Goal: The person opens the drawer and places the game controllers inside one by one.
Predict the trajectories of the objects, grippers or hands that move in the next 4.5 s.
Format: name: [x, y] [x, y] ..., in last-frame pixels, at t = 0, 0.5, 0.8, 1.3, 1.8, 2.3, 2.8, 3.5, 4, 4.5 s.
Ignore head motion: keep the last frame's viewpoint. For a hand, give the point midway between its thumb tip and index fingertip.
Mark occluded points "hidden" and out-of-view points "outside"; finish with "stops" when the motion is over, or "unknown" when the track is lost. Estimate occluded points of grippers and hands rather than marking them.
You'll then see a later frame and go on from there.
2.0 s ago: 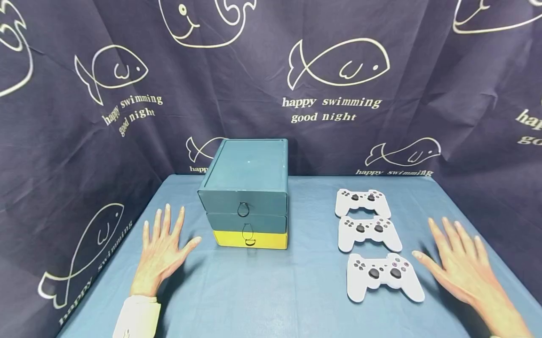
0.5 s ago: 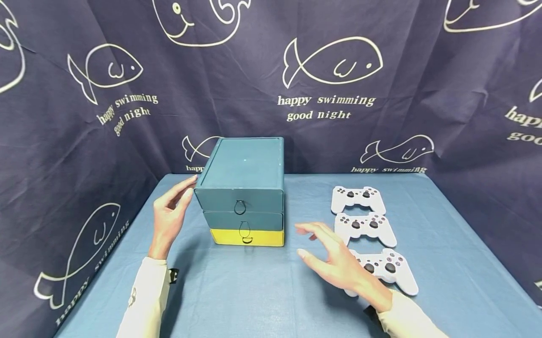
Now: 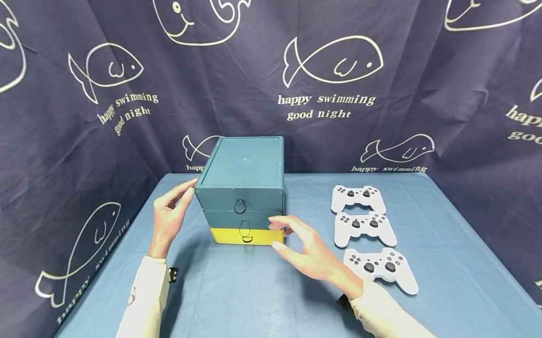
teal drawer with ring pull: [240, 199] [240, 199] [240, 199] [240, 199] [239, 198] [239, 198] [239, 202] [238, 212] [236, 219] [233, 231]
right hand: [277, 233] [257, 222] [247, 219] [238, 217] [239, 219] [239, 219] [239, 224] [237, 238] [236, 246] [234, 261]

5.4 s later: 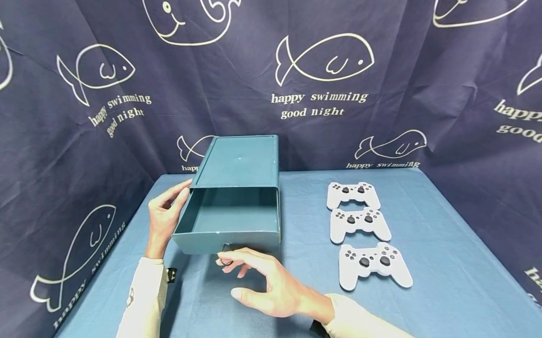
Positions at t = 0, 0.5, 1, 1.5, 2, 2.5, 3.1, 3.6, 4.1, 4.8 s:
right hand: [230, 276] [229, 282] [229, 284] [229, 286] [236, 289] [268, 291] [313, 268] [348, 234] [370, 217] [386, 200]

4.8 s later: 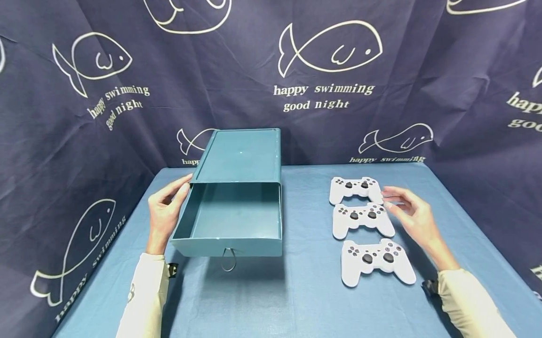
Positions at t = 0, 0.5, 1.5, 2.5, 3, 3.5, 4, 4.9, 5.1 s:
right hand: [392, 197] [391, 191] [385, 184] [378, 187] [376, 188] [376, 189] [378, 189] [386, 187] [388, 186]

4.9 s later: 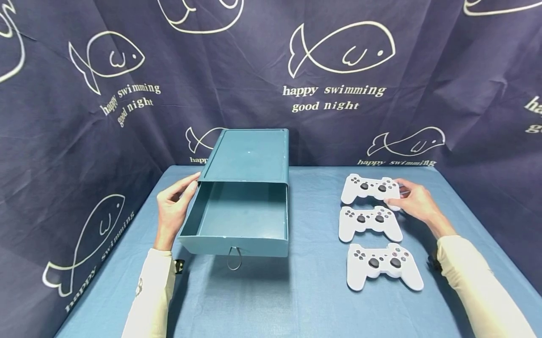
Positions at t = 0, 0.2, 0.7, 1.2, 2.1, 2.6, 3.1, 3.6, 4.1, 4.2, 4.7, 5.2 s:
white game controller: [373, 188] [375, 187] [373, 189] [367, 190] [343, 191] [319, 189] [297, 190] [276, 192] [265, 191] [263, 191] [253, 194] [246, 198]
right hand: [395, 191] [397, 190] [398, 191] [395, 193] [373, 194] [349, 193] [327, 194] [311, 195] [299, 194] [296, 194] [286, 196] [279, 199]

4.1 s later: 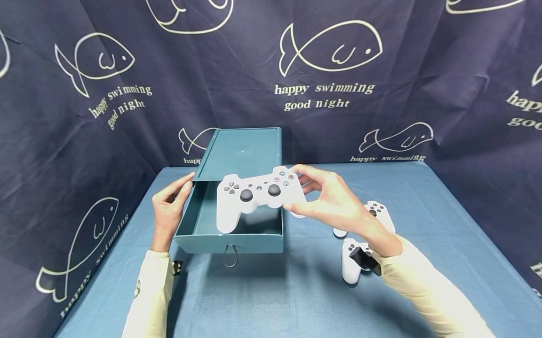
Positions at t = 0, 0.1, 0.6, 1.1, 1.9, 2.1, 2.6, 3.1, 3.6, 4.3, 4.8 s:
white game controller: [258, 190] [257, 190] [247, 192] [240, 197] [241, 204] [239, 204] [236, 204] [236, 205] [229, 214] stops
right hand: [292, 191] [289, 191] [279, 193] [272, 197] [270, 200] [267, 201] [262, 203] [261, 206] [262, 202] [268, 212] [261, 262]

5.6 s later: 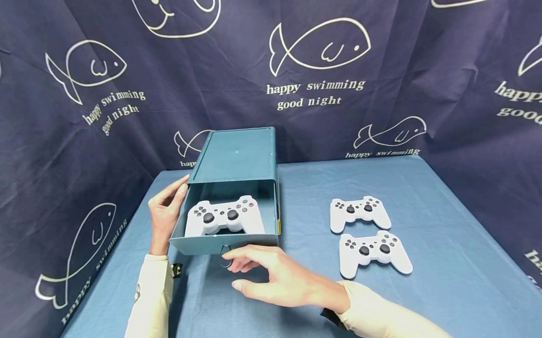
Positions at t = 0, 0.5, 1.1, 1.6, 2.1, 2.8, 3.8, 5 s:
teal drawer with ring pull: [225, 242] [225, 243] [224, 242] [225, 238] [226, 234] [229, 218] [232, 199] [233, 192]

